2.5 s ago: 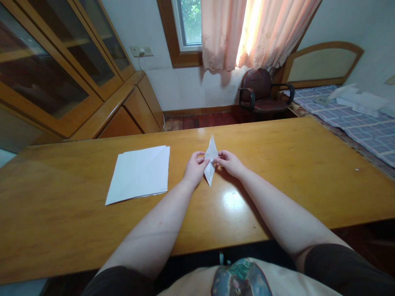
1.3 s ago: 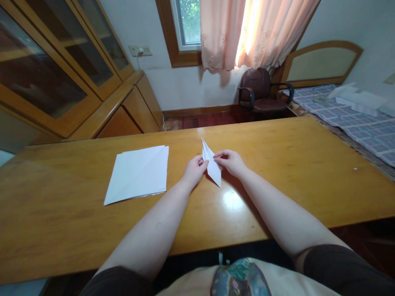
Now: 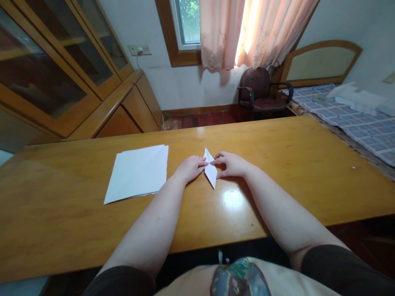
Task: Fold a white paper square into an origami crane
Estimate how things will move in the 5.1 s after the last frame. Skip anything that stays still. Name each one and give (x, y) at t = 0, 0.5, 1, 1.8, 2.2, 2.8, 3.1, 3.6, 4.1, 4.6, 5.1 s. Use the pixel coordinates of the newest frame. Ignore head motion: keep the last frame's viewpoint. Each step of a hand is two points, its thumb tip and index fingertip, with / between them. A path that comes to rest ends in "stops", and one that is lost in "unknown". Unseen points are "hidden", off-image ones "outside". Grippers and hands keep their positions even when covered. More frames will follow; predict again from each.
folded white origami paper crane: (210, 168) (208, 159) (209, 158) stops
left hand: (206, 167)/(211, 165) (206, 166)/(207, 168) (207, 165)/(208, 168) (207, 162)/(206, 153) (210, 162)/(207, 150) (208, 163)/(206, 149) (206, 161)/(206, 149) (223, 177)/(215, 159) (215, 171)/(210, 159) (208, 163)/(210, 163) (210, 164)/(209, 156)
right hand: (218, 178)/(210, 164) (217, 168)/(210, 166) (213, 165)/(211, 165) (212, 161)/(215, 163) stops

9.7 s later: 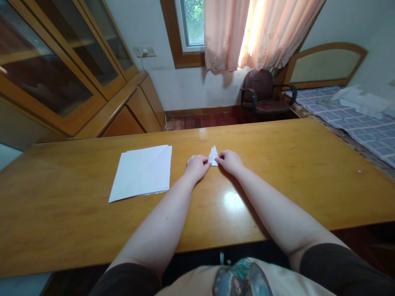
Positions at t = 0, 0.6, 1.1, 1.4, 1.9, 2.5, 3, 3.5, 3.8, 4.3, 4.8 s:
folded white origami paper crane: (214, 157) (213, 158) (213, 158) (213, 157) (212, 156) (214, 156) (214, 158) (212, 153) (214, 158) (214, 167) (216, 167)
left hand: (211, 163)/(210, 163) (210, 164)/(211, 156) (224, 180)/(215, 161) (228, 181)/(219, 161) (210, 162)/(207, 155) (211, 164)/(210, 152) (212, 160)/(211, 152) (211, 160)/(212, 156) (212, 160)/(208, 154) (212, 168)/(213, 166) (212, 167)/(213, 168)
right hand: (215, 159)/(218, 162) (214, 159)/(219, 160) (217, 156)/(219, 159) (218, 156)/(218, 157) (216, 158)/(218, 159) (216, 162)/(216, 154) (215, 160)/(217, 158) (213, 164)/(215, 153) (216, 161)/(216, 161) (218, 172)/(213, 163) (220, 164)/(217, 163)

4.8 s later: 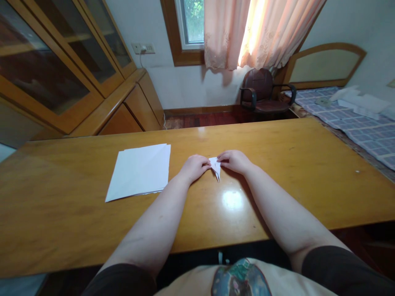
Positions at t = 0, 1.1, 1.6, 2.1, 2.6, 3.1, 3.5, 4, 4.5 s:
folded white origami paper crane: (215, 166) (215, 165) (215, 165) (216, 164) (212, 164) (215, 166) (215, 166) (217, 167) (215, 155)
left hand: (212, 167)/(212, 167) (211, 163)/(213, 156) (222, 179)/(218, 163) (223, 180)/(220, 163) (216, 178)/(213, 163) (217, 178)/(215, 166) (204, 167)/(207, 163) (212, 166)/(217, 163) (208, 156)/(211, 160)

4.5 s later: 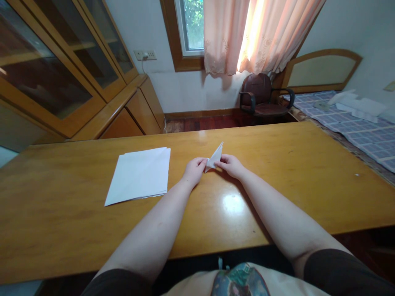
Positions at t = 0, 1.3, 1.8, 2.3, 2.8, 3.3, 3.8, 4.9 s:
right hand: (215, 164)/(212, 162) (219, 165)/(212, 165) (219, 165)/(212, 164) (215, 162)/(215, 159) (220, 154)/(217, 157) (216, 160)/(217, 164) (215, 162)/(218, 167) (216, 161)/(219, 168)

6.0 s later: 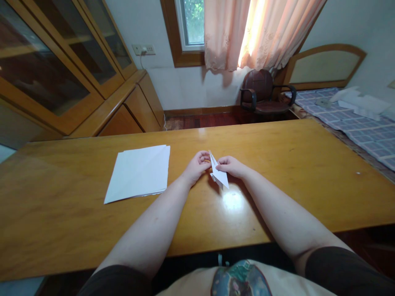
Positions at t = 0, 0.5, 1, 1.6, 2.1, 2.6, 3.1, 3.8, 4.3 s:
left hand: (212, 165)/(209, 155) (210, 163)/(205, 157) (212, 165)/(211, 162) (211, 164)/(210, 164) (210, 162)/(210, 162) (211, 163)/(211, 164) (212, 163)/(212, 164) (211, 160)/(212, 161) (210, 159)/(210, 160)
right hand: (215, 170)/(217, 172) (213, 169)/(216, 173) (215, 170)/(217, 173) (213, 166)/(215, 169) (212, 164)/(214, 168) (212, 164)/(213, 168) (212, 165)/(213, 166) (213, 161)/(213, 162) (213, 161)/(213, 161)

